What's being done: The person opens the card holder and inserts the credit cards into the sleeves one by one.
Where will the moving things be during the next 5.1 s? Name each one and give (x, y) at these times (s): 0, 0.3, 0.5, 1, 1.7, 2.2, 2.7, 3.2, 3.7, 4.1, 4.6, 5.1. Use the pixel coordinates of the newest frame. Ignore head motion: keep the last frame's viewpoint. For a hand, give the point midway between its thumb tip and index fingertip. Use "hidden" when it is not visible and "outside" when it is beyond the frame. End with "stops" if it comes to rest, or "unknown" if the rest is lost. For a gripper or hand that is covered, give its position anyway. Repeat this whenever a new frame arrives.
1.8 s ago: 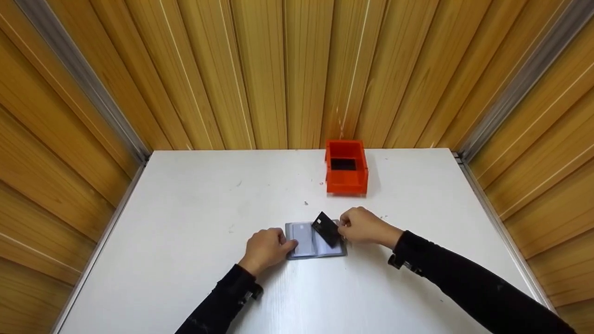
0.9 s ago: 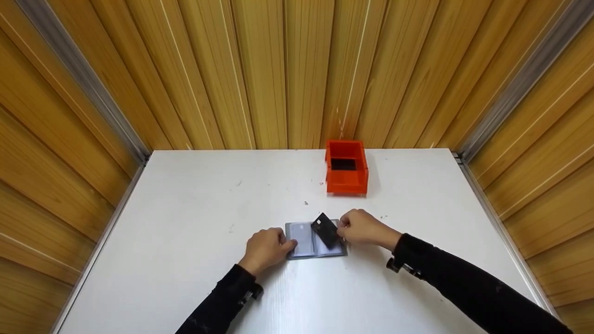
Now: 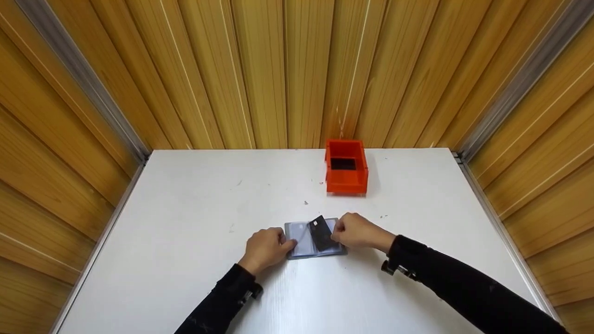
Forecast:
black credit card: (321, 233) (320, 234) (319, 234) (314, 236) (308, 236) (301, 238) (298, 238) (297, 238) (306, 240) stops
right hand: (340, 243) (338, 245) (337, 246) (333, 249) (329, 250) (326, 251) (323, 251) (320, 251) (329, 232) (341, 234) (350, 235) (367, 230)

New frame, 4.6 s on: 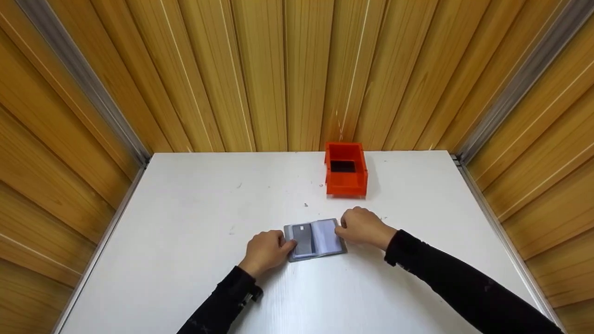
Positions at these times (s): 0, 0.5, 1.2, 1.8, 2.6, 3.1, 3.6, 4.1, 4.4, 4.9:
gray card holder: (314, 239) (318, 238) (332, 238) (315, 239) (313, 249) (315, 249) (318, 238) stops
right hand: (350, 237) (367, 232) (361, 223) (329, 223) (297, 240) (301, 239) (323, 227) (334, 235) (333, 236) (330, 235)

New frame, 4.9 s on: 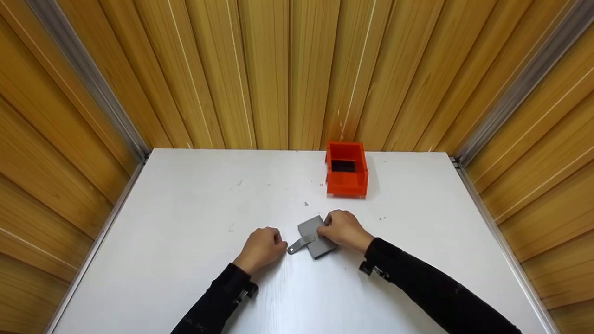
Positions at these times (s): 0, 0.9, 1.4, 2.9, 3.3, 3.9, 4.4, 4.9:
gray card holder: (316, 237) (332, 220) (335, 206) (322, 235) stops
left hand: (285, 249) (286, 250) (286, 250) (300, 247) (312, 246) (312, 241) (310, 236) (312, 244)
right hand: (330, 234) (341, 212) (339, 211) (342, 232) (346, 240) (342, 246) (336, 251) (346, 238)

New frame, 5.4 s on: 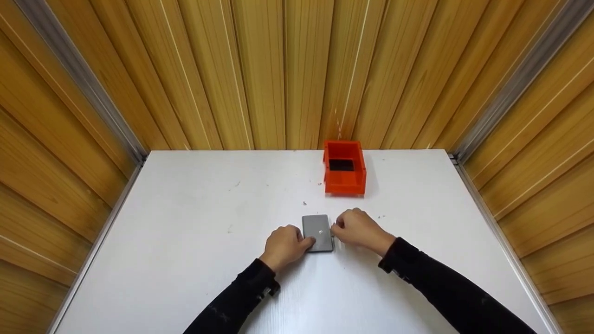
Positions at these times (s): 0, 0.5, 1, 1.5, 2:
right hand: (343, 236) (332, 237) (327, 238) stops

